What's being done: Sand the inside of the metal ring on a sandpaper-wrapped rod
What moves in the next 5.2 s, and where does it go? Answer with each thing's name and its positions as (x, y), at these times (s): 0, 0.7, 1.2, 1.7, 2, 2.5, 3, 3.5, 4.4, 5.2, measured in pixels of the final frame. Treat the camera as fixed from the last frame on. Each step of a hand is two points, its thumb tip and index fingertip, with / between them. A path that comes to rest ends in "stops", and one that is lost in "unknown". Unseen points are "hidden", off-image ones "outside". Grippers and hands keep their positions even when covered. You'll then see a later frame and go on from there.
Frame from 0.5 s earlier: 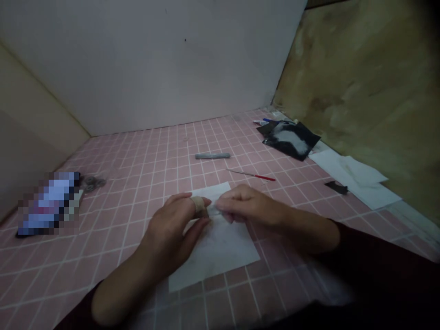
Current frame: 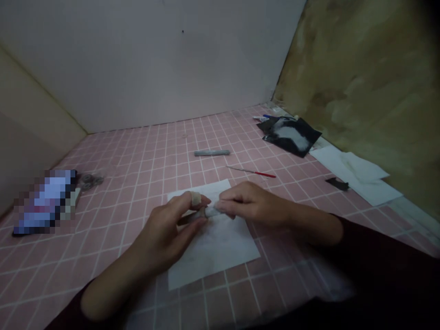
metal ring: (206, 212) (205, 207) (202, 208) (198, 209) (200, 208) (203, 206) (198, 204) (200, 208) hidden (209, 214)
sandpaper-wrapped rod: (206, 212) (214, 205) (212, 214) (211, 206) (212, 205) (210, 206) (205, 204) (209, 207) (214, 208) (206, 215)
left hand: (200, 218)/(205, 209) (202, 215)/(206, 207) (202, 217)/(207, 210) (199, 217)/(203, 206) (199, 217)/(202, 204) (199, 213)/(200, 201) (199, 213)/(200, 202) (201, 216)/(202, 205) (200, 215)/(206, 207) (203, 218)/(206, 206)
right hand: (218, 207)/(236, 219) (217, 201)/(237, 215) (217, 204)/(235, 218) (218, 205)/(238, 218) (219, 203)/(239, 218) (219, 198)/(235, 215) (217, 200)/(235, 215) (219, 204)/(238, 217) stops

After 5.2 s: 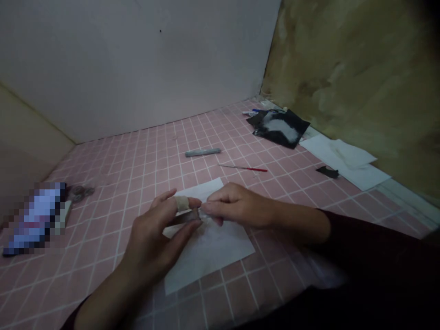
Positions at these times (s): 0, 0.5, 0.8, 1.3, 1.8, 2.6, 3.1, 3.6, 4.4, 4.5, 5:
metal ring: (199, 214) (176, 198) (178, 199) (170, 201) (181, 207) (192, 213) (197, 222) (191, 215) (190, 219) (200, 226) (190, 212)
sandpaper-wrapped rod: (196, 215) (209, 182) (212, 173) (202, 194) (210, 201) (200, 212) (200, 221) (200, 212) (202, 215) (203, 223) (199, 210)
left hand: (194, 218)/(196, 206) (176, 205)/(175, 192) (176, 203)/(175, 188) (179, 206)/(177, 189) (184, 210)/(184, 193) (193, 218)/(193, 213) (199, 227)/(200, 220) (194, 221)/(195, 213) (197, 226)/(196, 213) (199, 228)/(199, 216) (191, 221)/(193, 208)
right hand: (206, 204)/(225, 218) (227, 170)/(250, 186) (229, 163)/(251, 180) (218, 184)/(243, 200) (222, 196)/(248, 203) (212, 212)/(233, 216) (207, 217)/(228, 225) (207, 209)/(229, 219) (210, 217)/(233, 224) (208, 218)/(230, 225) (207, 209)/(229, 220)

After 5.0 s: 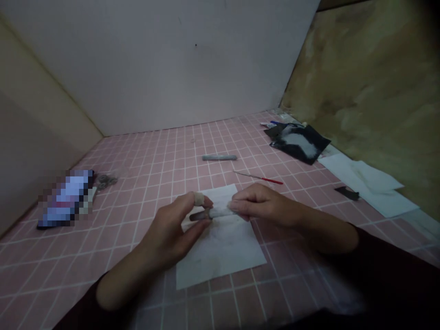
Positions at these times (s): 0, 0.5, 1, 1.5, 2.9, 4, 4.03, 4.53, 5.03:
metal ring: (208, 214) (212, 218) (210, 213) (211, 217) (209, 215) hidden hidden (210, 224) (201, 216)
sandpaper-wrapped rod: (217, 213) (216, 218) (218, 212) (213, 217) (215, 215) (222, 211) (222, 208) (217, 224) (216, 214)

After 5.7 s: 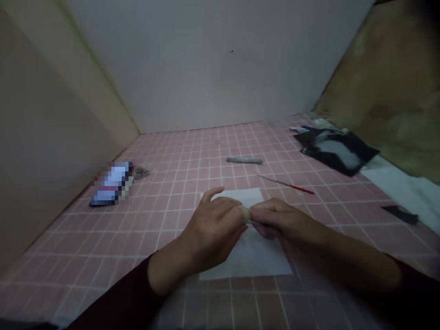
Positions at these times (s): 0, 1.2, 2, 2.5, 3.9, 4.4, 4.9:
left hand: (239, 223)/(248, 221) (239, 219)/(240, 209) (239, 220)/(242, 210) (242, 222)/(241, 211) (237, 216)/(239, 206) (238, 215)/(236, 204) (239, 220)/(243, 211)
right hand: (254, 207)/(274, 231) (260, 211)/(279, 233) (257, 212)/(276, 231) (259, 217)/(278, 235) (259, 211)/(281, 230) (261, 211)/(282, 231) (258, 208)/(276, 230)

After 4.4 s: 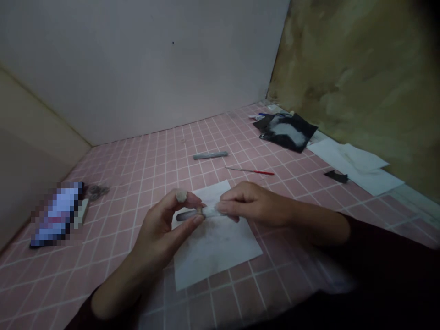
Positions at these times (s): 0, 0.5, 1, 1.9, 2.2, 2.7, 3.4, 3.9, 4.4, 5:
metal ring: (200, 212) (207, 216) (200, 209) (207, 223) (207, 223) (197, 212) (201, 214) (205, 217) (209, 221) (211, 226)
sandpaper-wrapped rod: (205, 212) (209, 216) (212, 207) (207, 223) (205, 223) (211, 208) (208, 212) (209, 216) (207, 221) (215, 225)
left hand: (199, 215)/(196, 205) (202, 219)/(204, 210) (200, 215)/(201, 207) (207, 229)/(205, 217) (205, 227)/(203, 215) (203, 221)/(199, 209) (202, 221)/(198, 209) (203, 223)/(202, 212) (208, 226)/(205, 214) (213, 231)/(210, 224)
right hand: (218, 206)/(241, 220) (215, 204)/(236, 220) (217, 203)/(240, 217) (220, 215)/(241, 226) (219, 211)/(241, 224) (220, 210)/(242, 221) (220, 208)/(242, 221) (220, 211)/(243, 221) (218, 215)/(239, 224) (221, 227)/(241, 233)

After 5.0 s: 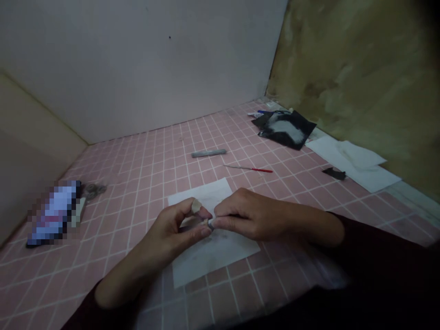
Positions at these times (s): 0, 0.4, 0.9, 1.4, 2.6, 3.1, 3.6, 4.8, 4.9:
metal ring: (208, 224) (207, 220) (209, 219) (208, 222) (201, 221) (202, 223) (193, 213) (204, 220) (197, 214)
sandpaper-wrapped rod: (212, 223) (205, 220) (207, 220) (208, 222) (209, 218) (211, 221) (209, 210) (205, 220) (207, 212)
left hand: (210, 228)/(208, 222) (209, 227)/(208, 218) (208, 226)/(212, 214) (209, 225)/(207, 214) (206, 228)/(201, 218) (205, 228)/(200, 217) (202, 224)/(199, 215) (205, 225)/(203, 216) (205, 224)/(203, 215)
right hand: (218, 225)/(239, 230) (216, 219)/(237, 227) (217, 218)/(239, 227) (218, 214)/(241, 222) (213, 218)/(237, 223) (214, 218)/(237, 222) (215, 214)/(236, 221) stops

